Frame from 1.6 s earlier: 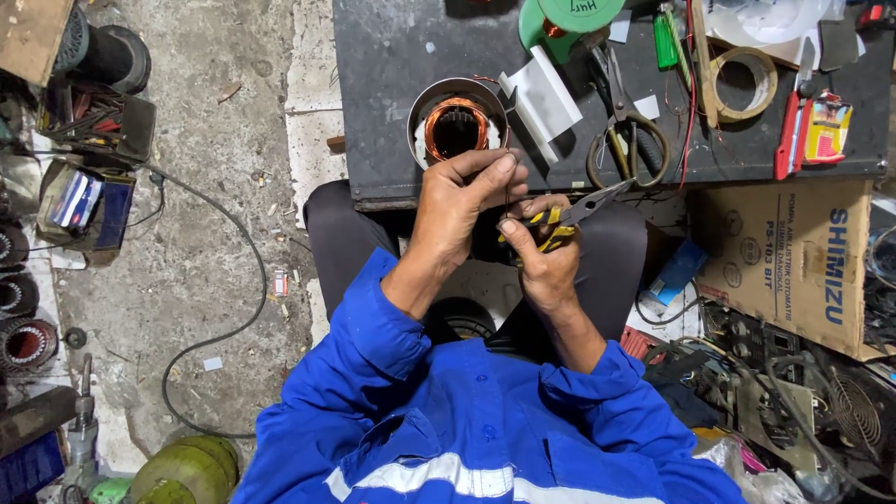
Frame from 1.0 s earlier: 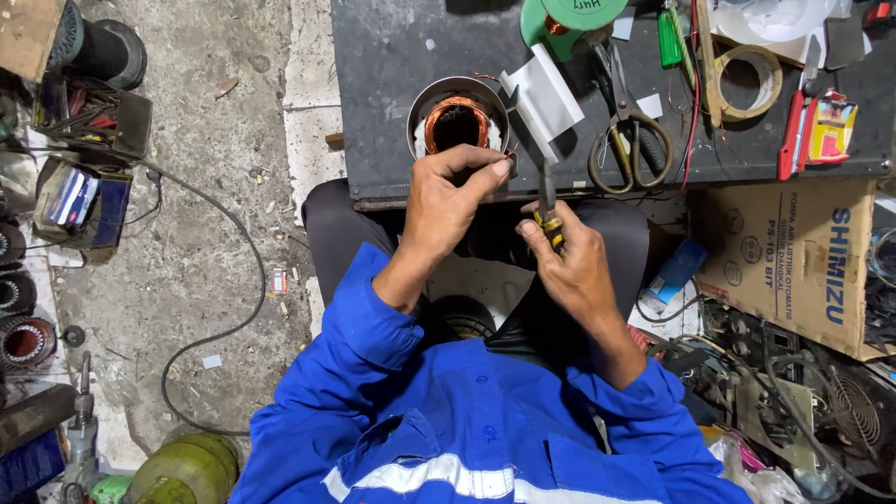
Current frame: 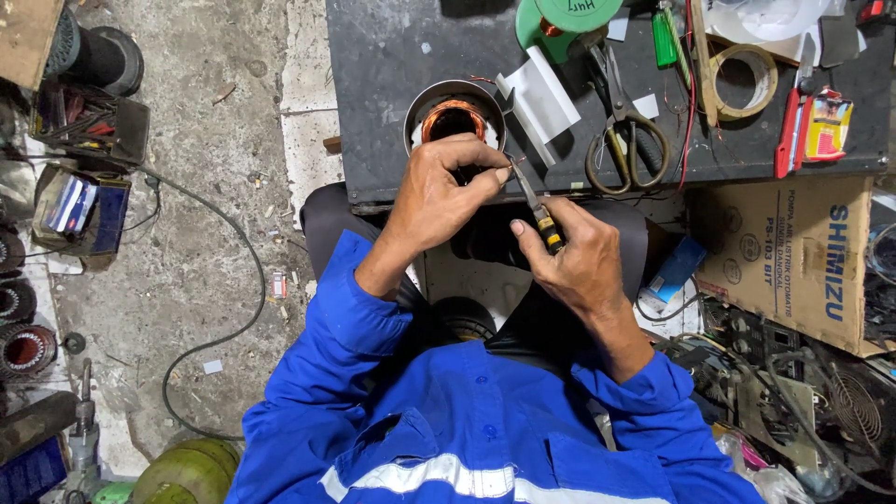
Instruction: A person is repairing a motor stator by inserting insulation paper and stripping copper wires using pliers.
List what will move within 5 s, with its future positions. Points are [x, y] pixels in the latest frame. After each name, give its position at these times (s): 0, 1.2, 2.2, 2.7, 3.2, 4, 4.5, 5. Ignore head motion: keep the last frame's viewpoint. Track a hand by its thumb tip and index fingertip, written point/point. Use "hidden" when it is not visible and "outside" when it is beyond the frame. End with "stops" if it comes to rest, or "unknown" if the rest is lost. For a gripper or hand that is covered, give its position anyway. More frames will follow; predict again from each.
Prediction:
yellow and black handled needle-nose pliers: [542, 217] [545, 201] [538, 210] [531, 209] [519, 214] [508, 224] [508, 214] [515, 214]
short piece of copper wire: [515, 162] [527, 142] [555, 146] [558, 138] [546, 144] [560, 155] [549, 144] [545, 138]
left hand: [502, 171]/[513, 166] [568, 219]/[557, 199] [543, 235]/[538, 202] [534, 229]/[534, 184] [535, 227]/[522, 208] [521, 229]/[516, 227] [519, 223]/[514, 220] [528, 220]/[515, 217]
right hand: [513, 221]/[530, 205] [527, 223]/[578, 163] [590, 170]/[591, 166] [594, 171]/[592, 171] [578, 173]/[578, 172] [580, 197]/[580, 205] [574, 200]/[577, 183] [579, 178]/[575, 179]

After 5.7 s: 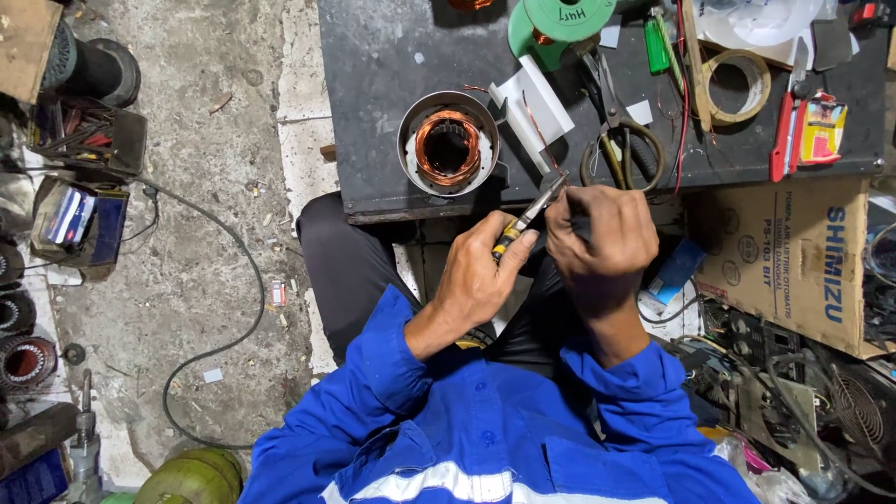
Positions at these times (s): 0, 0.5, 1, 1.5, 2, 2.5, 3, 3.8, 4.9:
short piece of copper wire: [543, 143] [555, 139] [543, 163] [523, 151] [520, 153] [541, 155] [539, 158] stops
left hand: [532, 232]/[521, 233] [530, 230]/[519, 231] [533, 235]/[524, 228] [525, 233]/[516, 227] [524, 230]/[514, 223] [519, 234]/[526, 254] [521, 235]/[529, 259] [521, 235]/[526, 231] [525, 243]/[529, 236]
right hand: [574, 190]/[568, 190] [563, 185]/[567, 177] [574, 182]/[572, 184] [567, 173]/[563, 177] [568, 183]/[556, 176] [571, 180]/[566, 177] [564, 186]/[567, 179] [562, 178]/[575, 180] [577, 196]/[569, 194]

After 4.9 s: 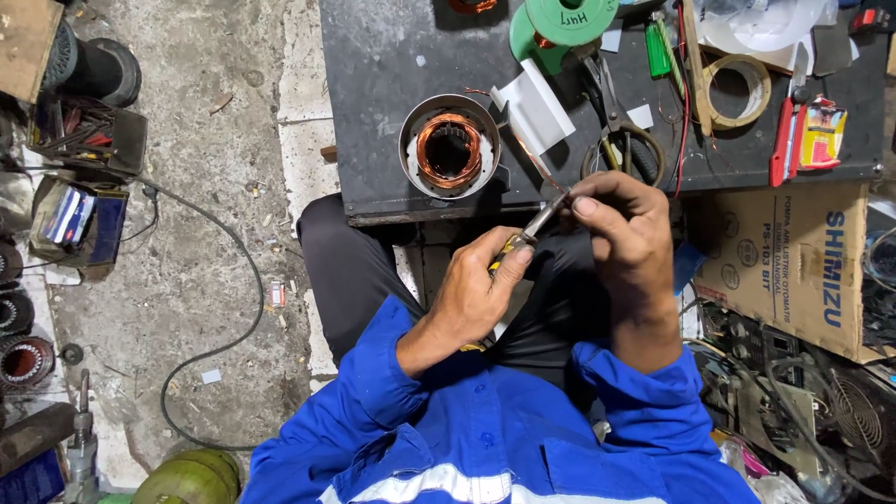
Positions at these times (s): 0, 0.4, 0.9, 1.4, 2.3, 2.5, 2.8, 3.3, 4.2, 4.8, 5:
yellow and black handled needle-nose pliers: [522, 239] [514, 250] [507, 243] [508, 235] stops
short piece of copper wire: [540, 168] [551, 180] [546, 174] [536, 162] [526, 177] [528, 175] [527, 174] [527, 177] [523, 178] stops
left hand: [528, 247]/[531, 240] [521, 259]/[522, 252] [512, 252]/[517, 256] [517, 242]/[517, 240] [513, 239]/[515, 228] [510, 241]/[520, 239] [513, 238]/[525, 246] [516, 236]/[518, 230] [509, 238]/[515, 237] stops
right hand: [579, 200]/[571, 199] [578, 226]/[578, 230] [563, 218]/[561, 209] [561, 194]/[565, 195] [551, 194]/[561, 182] [552, 195]/[553, 190] [558, 191]/[555, 188] [562, 180]/[560, 183] [552, 184]/[552, 184] [561, 185]/[565, 179] [562, 187]/[553, 187]

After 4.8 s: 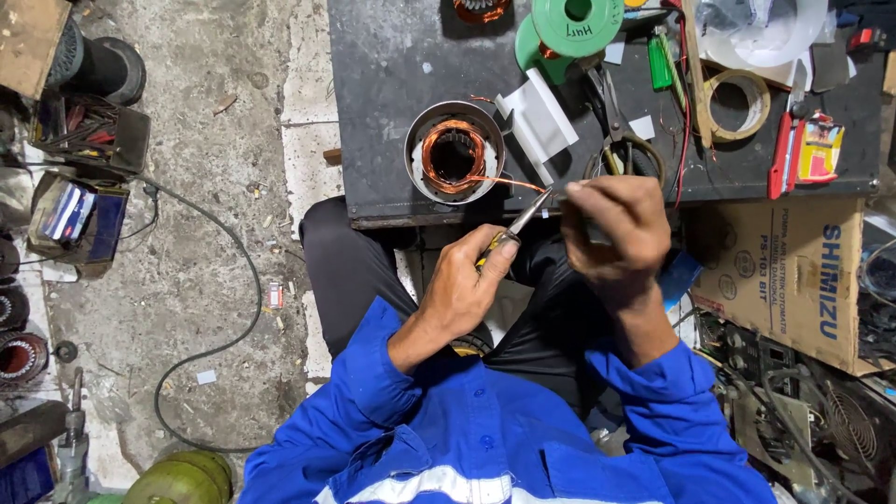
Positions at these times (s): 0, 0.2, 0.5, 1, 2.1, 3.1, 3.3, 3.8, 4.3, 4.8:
short piece of copper wire: [519, 183] [523, 184] [526, 188] [528, 187] [532, 188] [526, 198] [530, 199] [530, 191] [537, 196] [541, 211]
left hand: [511, 243]/[516, 241] [511, 243]/[517, 242] [515, 246]/[520, 247] [511, 243]/[515, 244] [512, 243]/[517, 247] [516, 250]/[520, 253] [519, 252]/[520, 252] [521, 251]/[518, 232] [522, 256]/[512, 207] [522, 261]/[507, 205]
right hand: [564, 191]/[568, 185] [565, 193]/[556, 193] [559, 200]/[563, 197] [564, 198]/[568, 188] [562, 196]/[565, 190] [565, 203]/[561, 212] [568, 212]/[564, 223] [566, 211]/[559, 213] [568, 214]/[559, 213] [565, 222]/[555, 221]

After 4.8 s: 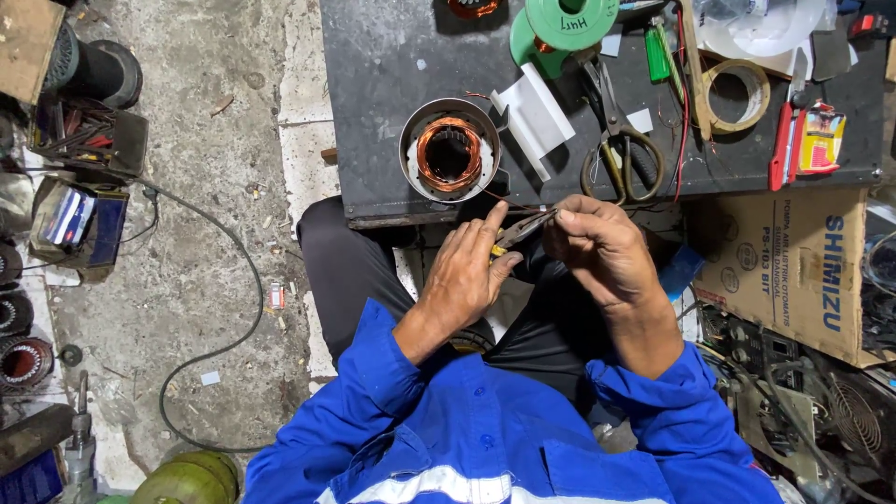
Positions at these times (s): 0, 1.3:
yellow and black handled needle-nose pliers: [503, 244] [346, 89]
short piece of copper wire: [538, 209] [567, 135]
left hand: [519, 259]/[503, 203] [376, 93]/[350, 65]
right hand: [562, 219]/[552, 219] [588, 166]/[588, 167]

